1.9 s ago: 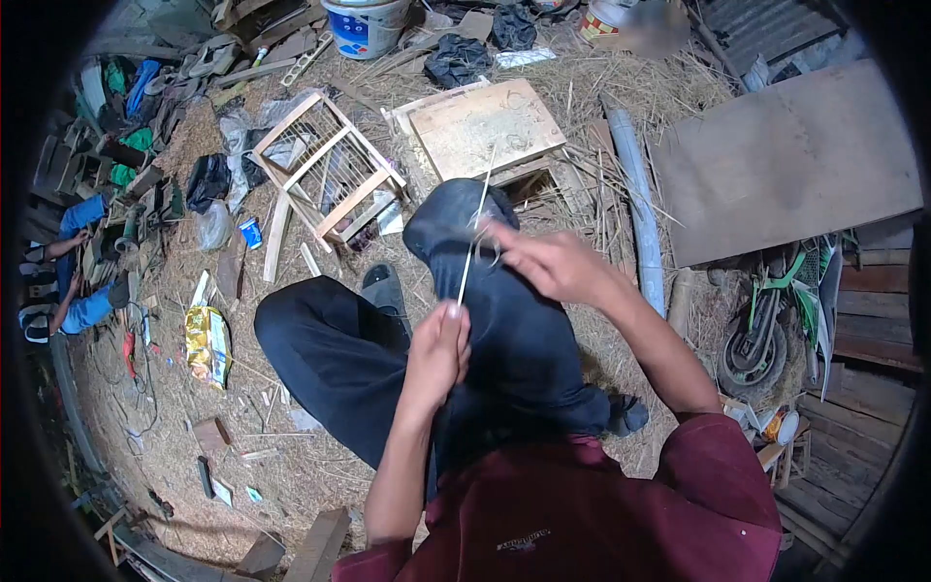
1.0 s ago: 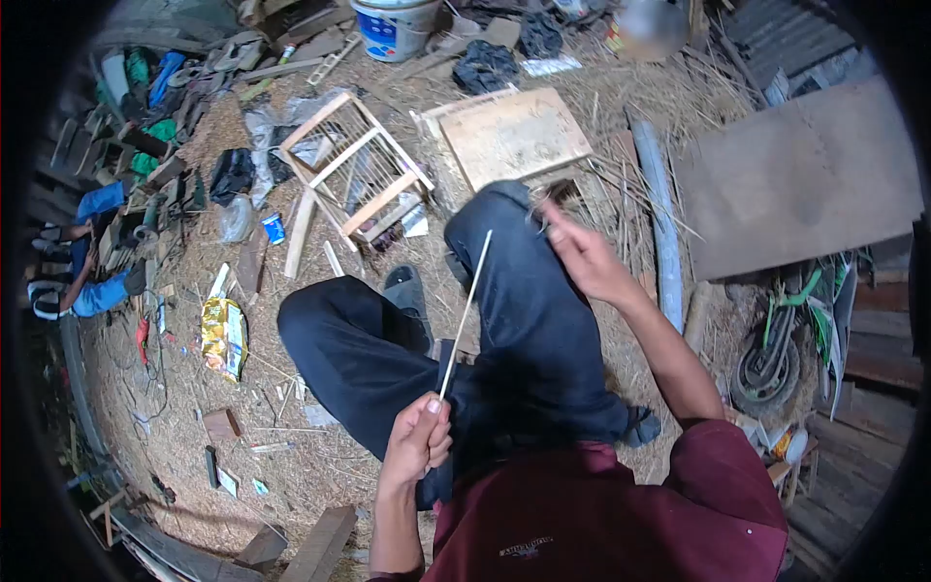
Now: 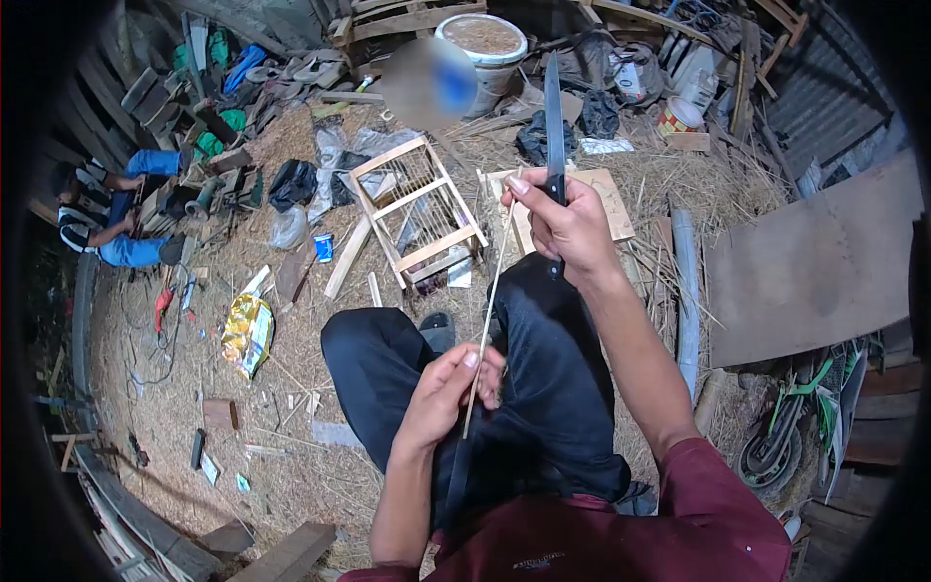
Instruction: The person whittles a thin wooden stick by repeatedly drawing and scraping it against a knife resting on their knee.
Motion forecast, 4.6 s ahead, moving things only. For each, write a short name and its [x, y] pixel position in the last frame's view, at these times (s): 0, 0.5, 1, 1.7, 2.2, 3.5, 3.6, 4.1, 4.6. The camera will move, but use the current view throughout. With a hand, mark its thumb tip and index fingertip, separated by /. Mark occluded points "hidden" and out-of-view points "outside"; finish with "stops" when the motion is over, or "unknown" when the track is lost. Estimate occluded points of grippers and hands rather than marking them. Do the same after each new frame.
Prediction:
thin wooden stick: [489, 311] [472, 300] [450, 269] [386, 239] [411, 272] [423, 284] [424, 284] [481, 310] [528, 311]
knife with black handle: [556, 163] [547, 174] [508, 263] [495, 255] [528, 281] [523, 280] [524, 284] [533, 294] [577, 265]
left hand: [474, 352]/[500, 361] [474, 290]/[482, 289] [443, 243]/[449, 238] [355, 215]/[360, 200] [310, 233]/[324, 218] [334, 253]/[352, 241] [338, 252]/[354, 240] [426, 279]/[438, 257] [531, 316]/[536, 323]
right hand: [520, 181]/[513, 188] [515, 192]/[503, 198] [474, 314]/[478, 306] [468, 314]/[480, 306] [514, 325]/[521, 308] [523, 333]/[529, 323] [519, 334]/[525, 324] [558, 314]/[555, 299] [585, 299]/[588, 253]

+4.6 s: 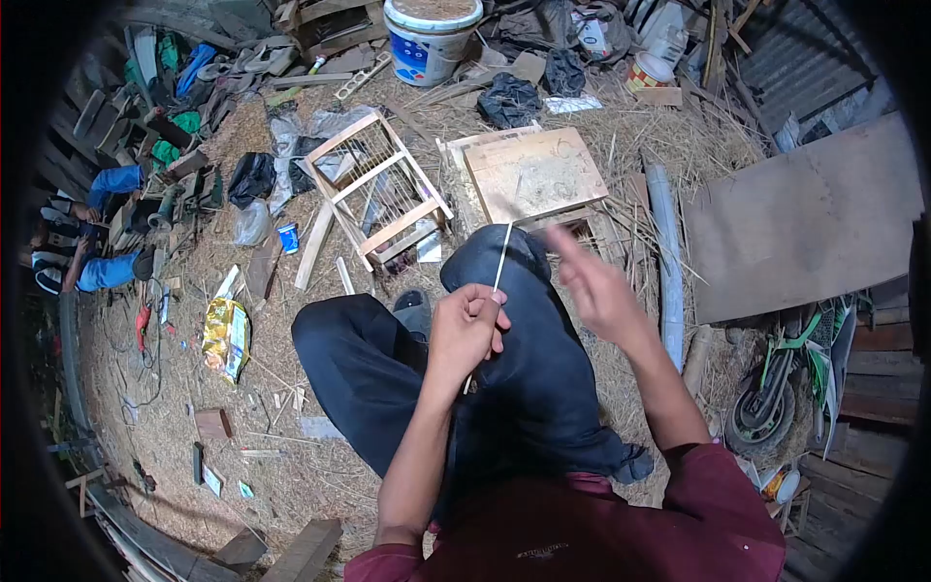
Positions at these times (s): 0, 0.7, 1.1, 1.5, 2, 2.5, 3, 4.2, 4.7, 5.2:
thin wooden stick: [496, 288] [508, 298] [500, 342] [477, 372] [511, 301] [486, 378] [509, 296] [518, 300] [487, 373] [519, 293]
knife with black handle: [544, 236] [522, 275] [531, 269] [551, 258] [536, 275] [548, 262] [529, 283] [534, 282] [552, 266] [527, 288]
left hand: [500, 293]/[506, 300] [505, 308]/[516, 316] [491, 363]/[502, 374] [469, 403]/[480, 411] [510, 311]/[516, 321] [476, 408]/[487, 414] [506, 303]/[508, 306] [518, 309]/[520, 316] [477, 403]/[485, 406] [519, 304]/[520, 308]
right hand: [556, 272]/[556, 222] [546, 298]/[519, 263] [552, 295]/[529, 261] [561, 279]/[551, 236] [545, 295]/[525, 257] [558, 288]/[550, 244] [545, 304]/[521, 268] [557, 305]/[528, 267] [563, 290]/[551, 251] [557, 309]/[524, 274]

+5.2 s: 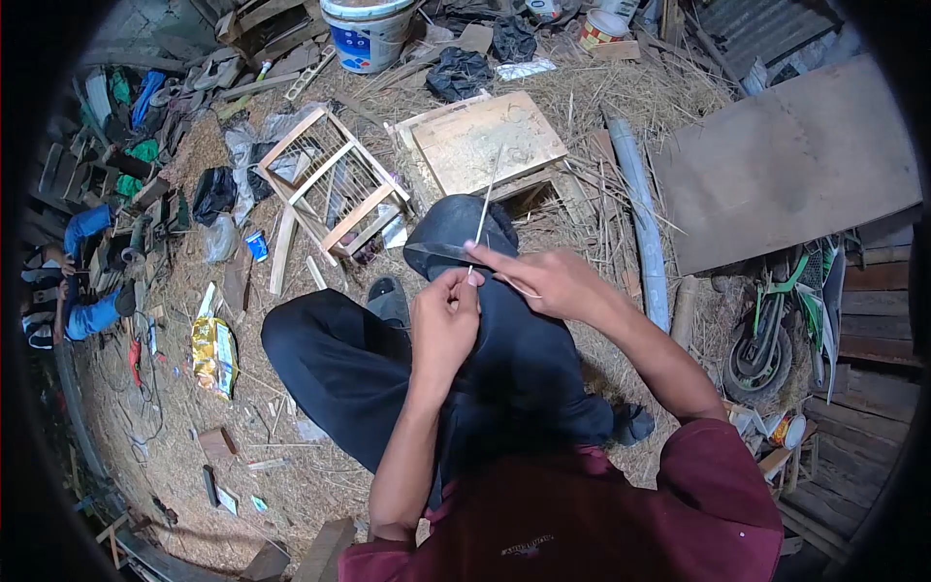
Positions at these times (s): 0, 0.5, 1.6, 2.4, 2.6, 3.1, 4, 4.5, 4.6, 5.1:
thin wooden stick: [471, 266] [461, 294] [459, 288] [472, 273] [465, 282] [454, 361] [462, 309] [446, 330] [453, 313] [456, 285]
knife with black handle: [477, 260] [484, 245] [475, 262] [482, 265] [483, 260] [497, 245] [490, 252] [531, 219] [529, 212] [481, 256]
left hand: [472, 278]/[475, 282] [455, 320]/[458, 317] [454, 310]/[454, 301] [473, 277]/[473, 275] [462, 298]/[465, 293] [449, 383]/[450, 374] [455, 335]/[455, 326] [442, 368]/[445, 362] [455, 326]/[458, 326] [455, 299]/[456, 295]
right hand: [514, 278]/[471, 246] [507, 272]/[476, 233] [504, 280]/[471, 244] [512, 286]/[480, 248] [507, 282]/[476, 245] [519, 264]/[499, 223] [513, 274]/[487, 237] [540, 240]/[540, 206] [538, 239]/[539, 229] [487, 268]/[526, 272]

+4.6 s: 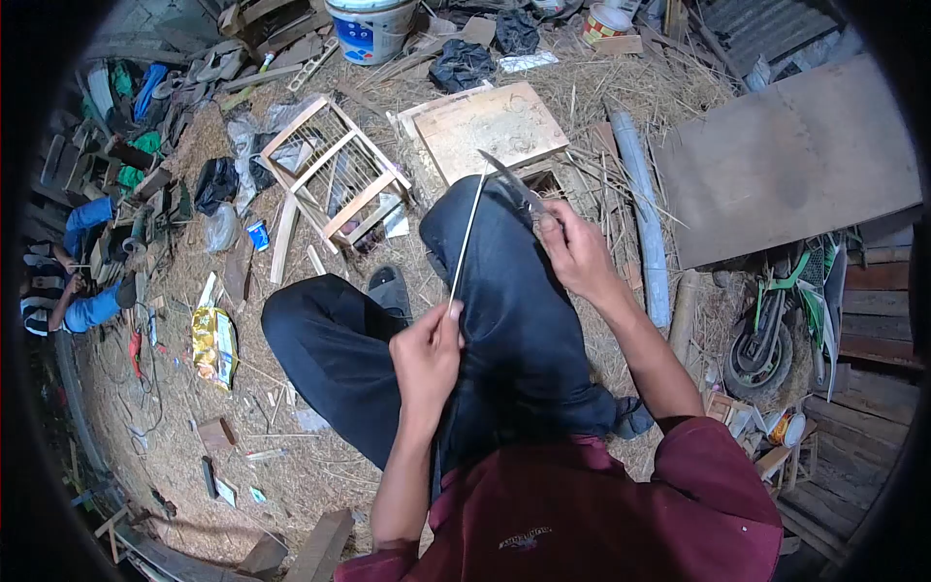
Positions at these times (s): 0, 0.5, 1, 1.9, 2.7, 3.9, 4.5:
thin wooden stick: [452, 295] [456, 267] [448, 339] [457, 295] [464, 268] [469, 276] [457, 362]
knife with black handle: [529, 196] [481, 240] [498, 222] [491, 228] [492, 227] [491, 230] [510, 209]
left hand: [454, 308]/[457, 309] [455, 281]/[456, 277] [443, 360]/[439, 349] [447, 333]/[447, 324] [458, 293]/[459, 289] [467, 302]/[472, 297] [454, 400]/[462, 395]
right hand: [539, 222]/[540, 214] [487, 251]/[527, 256] [507, 232]/[541, 246] [497, 238]/[535, 250] [494, 237]/[536, 249] [495, 242]/[536, 247] [511, 219]/[541, 235]

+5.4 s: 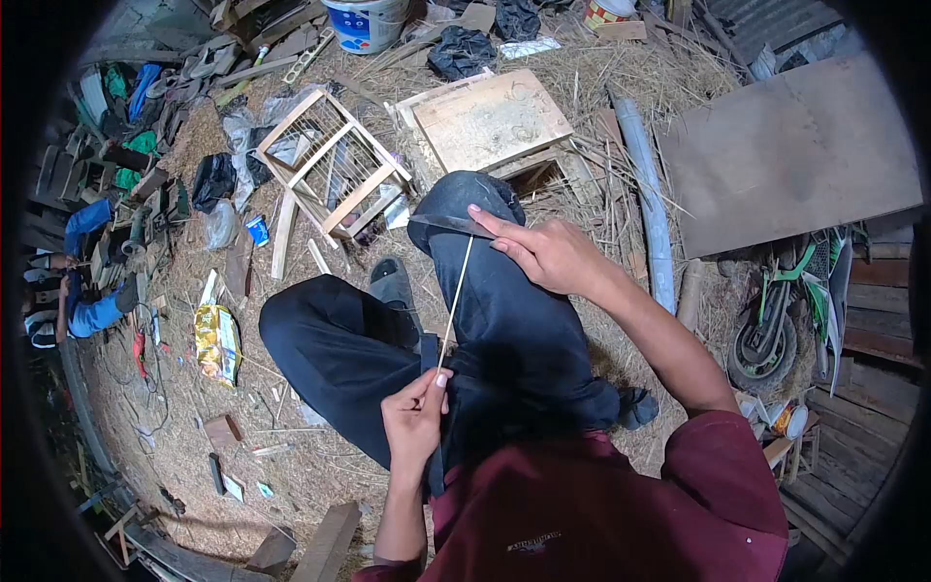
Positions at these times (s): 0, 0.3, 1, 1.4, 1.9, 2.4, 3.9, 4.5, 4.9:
thin wooden stick: [444, 346] [446, 356] [464, 278] [455, 354] [459, 314] [421, 347] [434, 369] [441, 309] [450, 347]
knife with black handle: [484, 231] [498, 219] [487, 234] [496, 216] [506, 158] [446, 210] [475, 223] [471, 242] [481, 229]
left hand: [444, 376]/[449, 369] [443, 383]/[455, 383] [466, 306]/[474, 304] [454, 385]/[463, 380] [455, 341]/[466, 339] [426, 267]/[445, 276] [443, 305]/[454, 318] [448, 248]/[451, 256] [457, 286]/[463, 295]
right hand: [501, 247]/[475, 211] [506, 231]/[489, 194] [501, 247]/[477, 214] [511, 234]/[492, 199] [480, 188]/[480, 186] [458, 219]/[481, 229] [481, 232]/[517, 236] [482, 251]/[519, 245] [488, 237]/[522, 238]

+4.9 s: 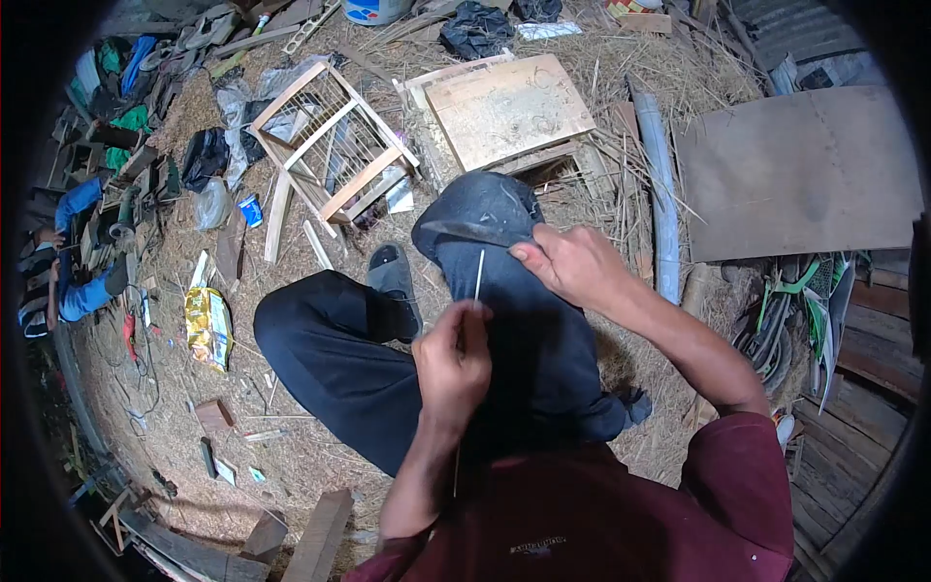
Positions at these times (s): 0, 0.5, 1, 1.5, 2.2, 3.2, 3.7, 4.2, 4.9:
thin wooden stick: [465, 371] [467, 335] [475, 352] [476, 341] [469, 344] [475, 349] [476, 392] [473, 350] [471, 354]
knife with black handle: [503, 239] [499, 243] [505, 244] [498, 248] [499, 246] [512, 254] [521, 231] [510, 249] [510, 257]
left hand: [476, 306]/[482, 314] [481, 266]/[486, 279] [489, 269]/[499, 289] [483, 268]/[491, 281] [485, 274]/[482, 275] [492, 260]/[494, 273] [488, 317]/[495, 328] [490, 267]/[493, 276] [492, 266]/[504, 283]
right hand: [513, 252]/[545, 250] [511, 255]/[550, 252] [519, 258]/[554, 260] [511, 259]/[552, 250] [514, 262]/[553, 259] [529, 267]/[559, 265] [532, 245]/[563, 253] [522, 263]/[558, 259] [521, 274]/[560, 269]

